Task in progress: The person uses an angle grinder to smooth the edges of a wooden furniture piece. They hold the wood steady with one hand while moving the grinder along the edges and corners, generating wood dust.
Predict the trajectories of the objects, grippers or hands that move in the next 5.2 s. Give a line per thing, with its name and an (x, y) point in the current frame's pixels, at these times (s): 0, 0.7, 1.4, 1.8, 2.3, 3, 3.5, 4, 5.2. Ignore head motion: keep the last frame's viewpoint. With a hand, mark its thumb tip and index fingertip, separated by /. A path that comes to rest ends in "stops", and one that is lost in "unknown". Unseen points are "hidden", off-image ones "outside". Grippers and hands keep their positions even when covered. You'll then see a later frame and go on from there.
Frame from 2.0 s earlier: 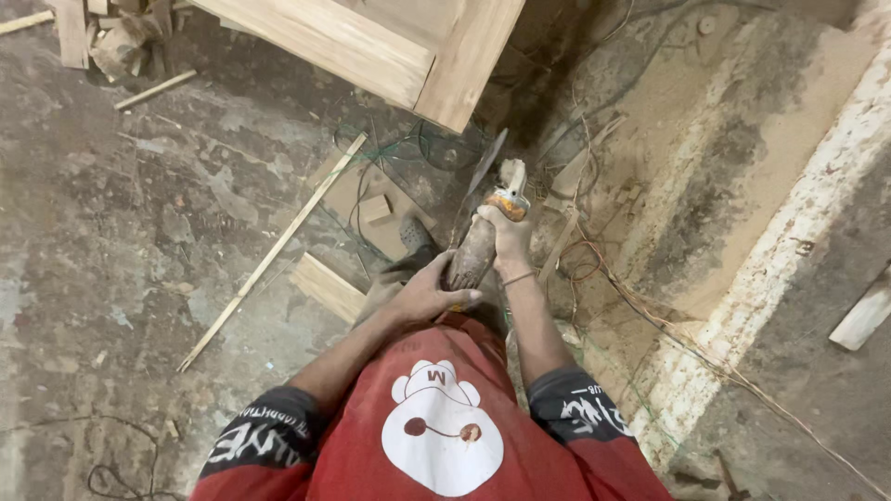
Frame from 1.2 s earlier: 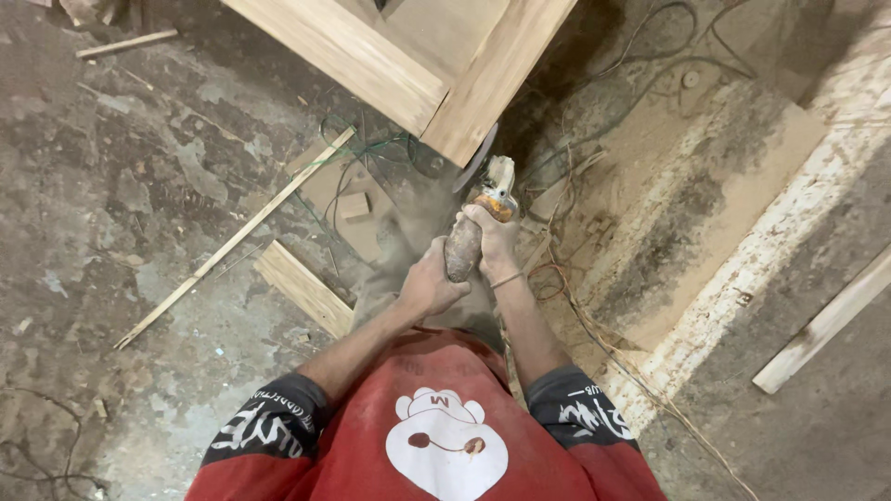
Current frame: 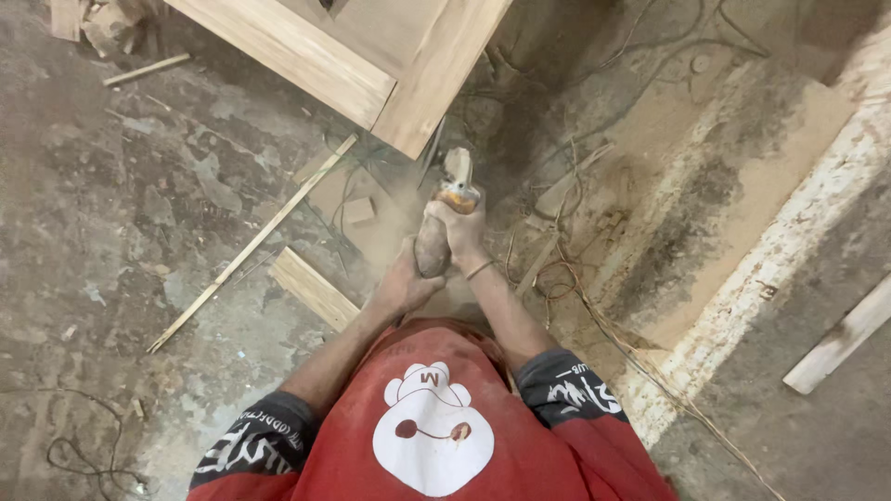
orange angle grinder with sanding disc: (447, 209) (533, 190) (553, 7) outside outside (433, 39) (437, 22) outside outside
left hand: (443, 279)/(423, 241) (516, 266)/(501, 219) (403, 110)/(349, 79) (380, 1)/outside (325, 3)/outside outside (274, 5)/outside outside (276, 8)/outside
right hand: (440, 199)/(463, 183) (528, 190)/(533, 179) (553, 35)/outside (527, 6)/outside (477, 17)/outside (415, 75)/(411, 48) (426, 57)/(425, 20) outside (440, 25)/outside

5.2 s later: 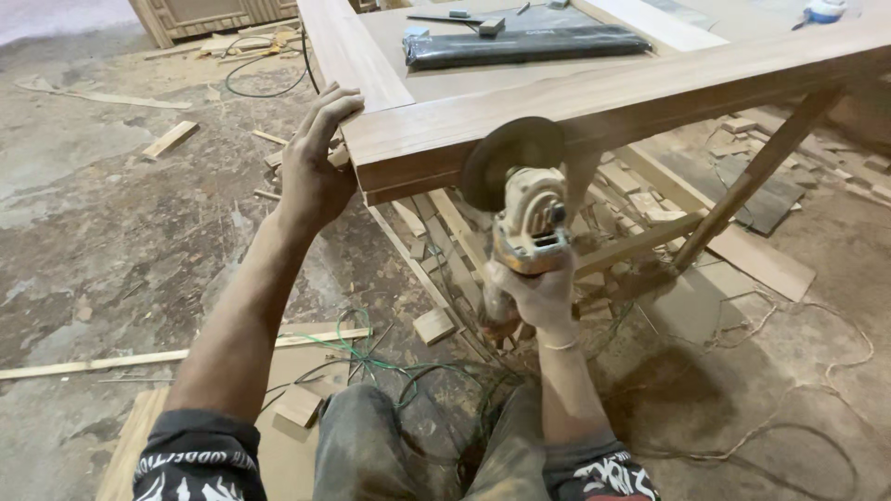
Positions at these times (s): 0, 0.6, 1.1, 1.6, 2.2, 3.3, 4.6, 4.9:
orange angle grinder with sanding disc: (528, 239) (647, 219) (470, 253) (553, 237) (624, 233) (687, 215) (647, 206) (647, 217)
left hand: (375, 146)/(359, 103) (363, 138)/(343, 96) (360, 144)/(336, 100) (356, 159)/(319, 108) (353, 156)/(311, 111) (355, 161)/(310, 111) (363, 159)/(316, 103) (363, 144)/(312, 99)
right hand: (508, 257)/(518, 230) (613, 217)/(633, 185) (453, 278)/(465, 249) (534, 251)/(549, 217) (589, 243)/(610, 208) (656, 214)/(660, 192) (611, 219)/(629, 184) (607, 224)/(620, 195)

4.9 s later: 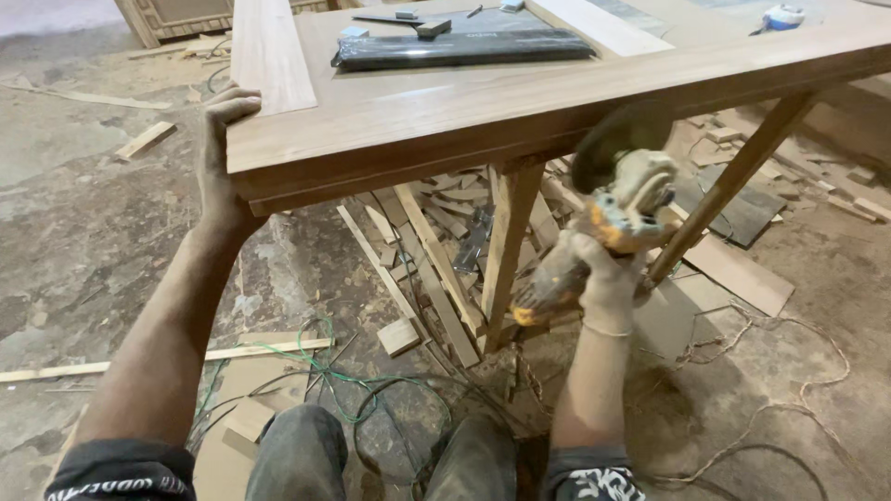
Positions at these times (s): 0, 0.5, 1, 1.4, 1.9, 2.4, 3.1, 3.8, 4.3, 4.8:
orange angle grinder with sanding disc: (607, 230) (522, 244) (673, 241) (626, 348) (644, 404) (674, 440) (700, 484) (703, 494) outside outside
left hand: (312, 149)/(254, 101) (289, 167)/(232, 116) (300, 180)/(251, 108) (295, 183)/(266, 103) (367, 194)/(344, 156) (529, 123)/(506, 142) (618, 129)/(557, 116) (396, 187)/(430, 119) (335, 330)/(392, 265) (313, 411)/(397, 345)
right hand: (565, 236)/(581, 206) (497, 257)/(504, 228) (659, 241)/(646, 240) (636, 341)/(629, 323) (638, 400)/(632, 382) (675, 442)/(683, 422) (704, 485)/(711, 463) (705, 494)/(724, 471) outside outside

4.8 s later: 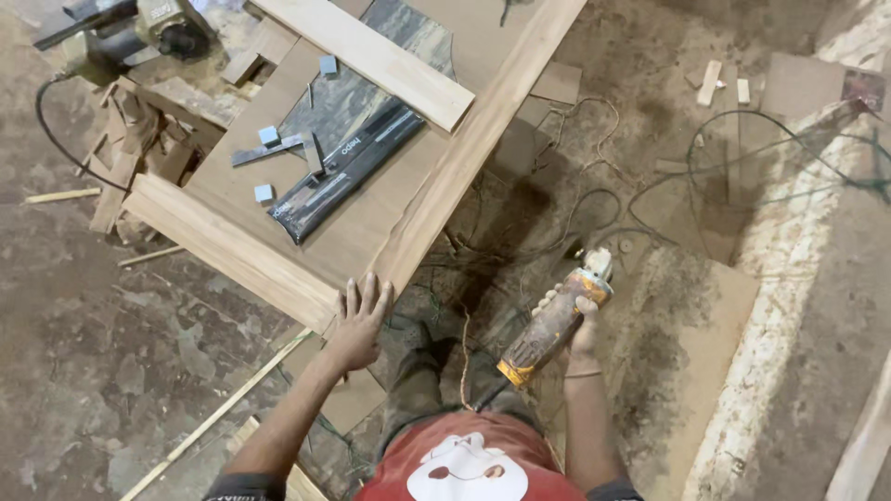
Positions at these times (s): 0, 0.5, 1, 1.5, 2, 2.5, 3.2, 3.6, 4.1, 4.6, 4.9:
orange angle grinder with sanding disc: (567, 306) (523, 265) (526, 196) (524, 203) (488, 256) (461, 311) (525, 201) (491, 253) (415, 362) (490, 269) (505, 224)
left hand: (373, 343)/(386, 284) (499, 333)/(489, 304) (519, 256)/(490, 226) (518, 265)/(491, 233) (480, 320)/(454, 287) (458, 373)/(431, 340) (520, 261)/(490, 235) (484, 319)/(458, 286) (420, 434)/(386, 403) (486, 327)/(458, 302) (503, 283)/(471, 257)
right hand: (579, 303)/(559, 291) (526, 259)/(515, 247) (520, 176)/(523, 176) (521, 176)/(531, 171) (472, 255)/(489, 243) (458, 285)/(474, 274) (521, 179)/(526, 175) (480, 240)/(491, 232) (415, 335)/(431, 323) (474, 258)/(480, 252) (497, 217)/(507, 210)

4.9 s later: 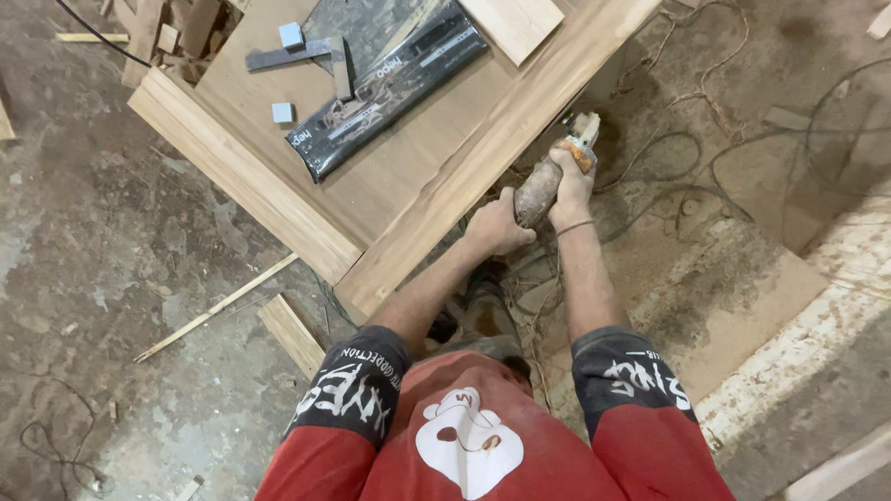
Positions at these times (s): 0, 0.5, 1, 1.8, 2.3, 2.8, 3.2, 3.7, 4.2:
orange angle grinder with sanding disc: (555, 168) (496, 239) (410, 317) (491, 241) (416, 325) (483, 317) (562, 320) (598, 306) (613, 300)
left hand: (536, 234)/(509, 197) (472, 303)/(454, 260) (394, 379)/(377, 344) (468, 304)/(448, 272) (397, 388)/(381, 341) (414, 326)/(398, 289) (419, 218)/(430, 163) (461, 170)/(472, 117) (409, 260)/(407, 219)
right hand: (549, 160)/(563, 152) (489, 224)/(505, 215) (412, 296)/(435, 284) (479, 239)/(483, 232) (418, 299)/(433, 287) (489, 304)/(490, 299) (587, 301)/(574, 293) (625, 294)/(610, 284) (635, 289)/(618, 278)

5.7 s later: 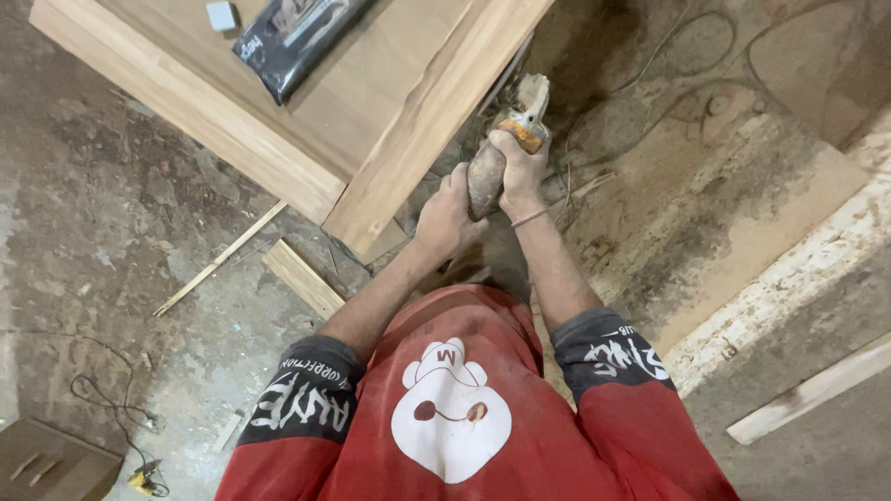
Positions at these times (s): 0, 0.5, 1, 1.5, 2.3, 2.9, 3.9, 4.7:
orange angle grinder with sanding disc: (504, 150) (412, 245) (486, 183) (461, 201) (437, 258) (437, 253) (615, 234) (707, 170)
left hand: (485, 221)/(463, 163) (409, 312)/(375, 260) (466, 251)/(446, 198) (441, 267)/(418, 216) (420, 324)/(400, 273) (417, 319)/(397, 266) (444, 76)/(458, 15) outside
right hand: (492, 128)/(509, 117) (405, 233)/(429, 216) (470, 179)/(485, 165) (450, 184)/(474, 167) (411, 248)/(418, 241) (444, 234)/(452, 226) (645, 228)/(639, 219) (748, 154)/(734, 148)

